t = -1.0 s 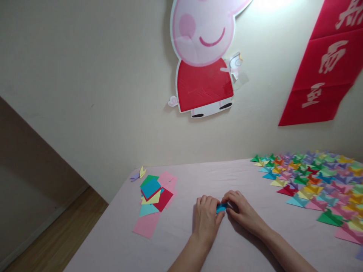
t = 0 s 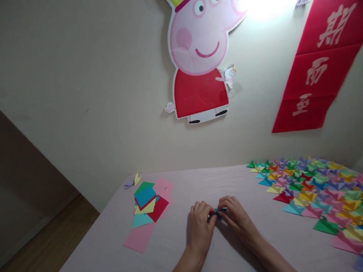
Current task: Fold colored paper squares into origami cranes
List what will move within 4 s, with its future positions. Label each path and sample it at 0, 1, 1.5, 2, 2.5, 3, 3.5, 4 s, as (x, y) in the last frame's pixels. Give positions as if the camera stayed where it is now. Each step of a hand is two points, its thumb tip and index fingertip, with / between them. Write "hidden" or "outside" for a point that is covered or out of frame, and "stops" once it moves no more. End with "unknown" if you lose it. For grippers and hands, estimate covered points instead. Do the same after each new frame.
left hand: (212, 214)/(216, 216) (216, 211)/(216, 216) (217, 210)/(216, 216) (214, 210)/(213, 216) (212, 207)/(212, 211) (213, 209)/(213, 212) (213, 208)/(213, 211) (215, 210)/(215, 215)
right hand: (220, 210)/(219, 211) (218, 208)/(218, 213) (219, 208)/(220, 213) (216, 209)/(219, 214) (218, 208)/(221, 216) (216, 212)/(218, 219) (215, 211)/(218, 219) (216, 208)/(220, 216)

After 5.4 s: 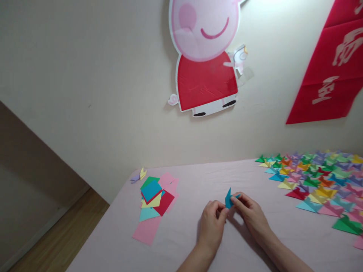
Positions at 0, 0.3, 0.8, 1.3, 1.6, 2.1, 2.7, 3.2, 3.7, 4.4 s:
left hand: (227, 210)/(228, 214) (226, 210)/(226, 211) (221, 208)/(223, 205) (219, 207)/(221, 204) (220, 205)/(221, 202) (220, 206)/(221, 206) (218, 203)/(219, 209) (219, 201)/(219, 206) (222, 204)/(220, 207) (221, 205)/(221, 208)
right hand: (231, 197)/(232, 202) (227, 195)/(230, 201) (226, 197)/(227, 202) (224, 200)/(224, 202) (223, 201)/(224, 204) (223, 202)/(224, 204) (223, 205)/(221, 206) (224, 204)/(219, 204) (223, 205)/(220, 206) (223, 202)/(223, 206)

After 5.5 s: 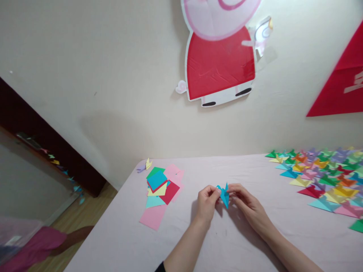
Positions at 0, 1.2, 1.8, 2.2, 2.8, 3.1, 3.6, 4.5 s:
left hand: (222, 189)/(220, 197) (227, 194)/(224, 200) (226, 193)/(223, 195) (225, 193)/(217, 193) (233, 201)/(229, 198) (233, 202)/(228, 209) (234, 204)/(230, 208) (230, 198)/(226, 202)
right hand: (232, 195)/(228, 193) (230, 193)/(231, 186) (228, 193)/(230, 197) (228, 194)/(233, 190) (229, 194)/(232, 200) (229, 194)/(230, 199) (229, 193)/(232, 200) (233, 192)/(234, 198)

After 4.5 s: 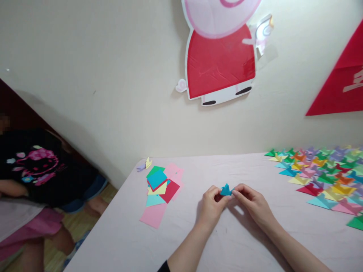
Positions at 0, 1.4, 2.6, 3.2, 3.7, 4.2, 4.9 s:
blue origami crane: (226, 191) (225, 189) (331, 215) (331, 214) (335, 216) stops
left hand: (230, 197)/(226, 201) (225, 199)/(227, 198) (224, 199)/(229, 196) (223, 198)/(229, 197) (223, 200)/(230, 197) (199, 187)/(204, 180) (158, 188)/(158, 180)
right hand: (233, 191)/(234, 197) (232, 193)/(228, 195) (334, 211)/(341, 217) (337, 211)/(343, 217) (322, 194)/(322, 195) (222, 206)/(224, 211) (226, 201)/(225, 203)

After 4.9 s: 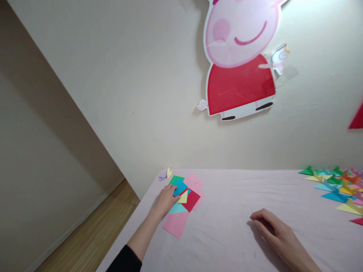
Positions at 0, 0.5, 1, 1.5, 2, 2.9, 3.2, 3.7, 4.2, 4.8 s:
pale yellow paper square: (183, 197) (186, 195) (187, 192) (184, 191) (261, 237) (262, 237) (261, 237) (261, 237) (261, 238) (265, 238)
left hand: (180, 198)/(180, 189) (186, 196)/(186, 195) (188, 192)/(182, 196) (179, 182)/(176, 187) (244, 243)/(240, 213) (257, 265)/(262, 247) (262, 268)/(263, 247) outside/(266, 248) outside/(267, 250) (263, 267)/(265, 249)
right hand: (254, 220)/(253, 223) (261, 222)/(254, 222) (260, 224)/(254, 223) (255, 221)/(251, 219) (277, 245)/(275, 252) (267, 232)/(271, 242) (266, 231)/(270, 240) (266, 230)/(269, 239) (266, 229)/(268, 237) (266, 237)/(266, 235)

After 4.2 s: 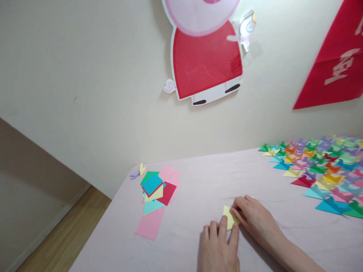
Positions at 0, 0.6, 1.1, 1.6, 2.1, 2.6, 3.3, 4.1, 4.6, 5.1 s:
pale yellow paper square: (230, 217) (233, 217) (232, 220) (235, 220) (235, 220) (235, 220) (231, 213) (225, 202) stops
left hand: (231, 245)/(235, 224) (232, 239)/(233, 223) (228, 244)/(224, 226) (222, 252)/(221, 227) (186, 167)/(188, 160) (201, 188)/(209, 173) (221, 231)/(226, 197) (220, 223)/(225, 201) (220, 223)/(227, 205) (224, 224)/(228, 206)
right hand: (233, 207)/(235, 213) (234, 214)/(234, 212) (238, 213)/(236, 208) (248, 205)/(242, 203) (178, 255)/(158, 241) (204, 247)/(187, 227) (232, 204)/(232, 213) (232, 197)/(234, 203) (230, 194)/(231, 200) (230, 194)/(231, 200)

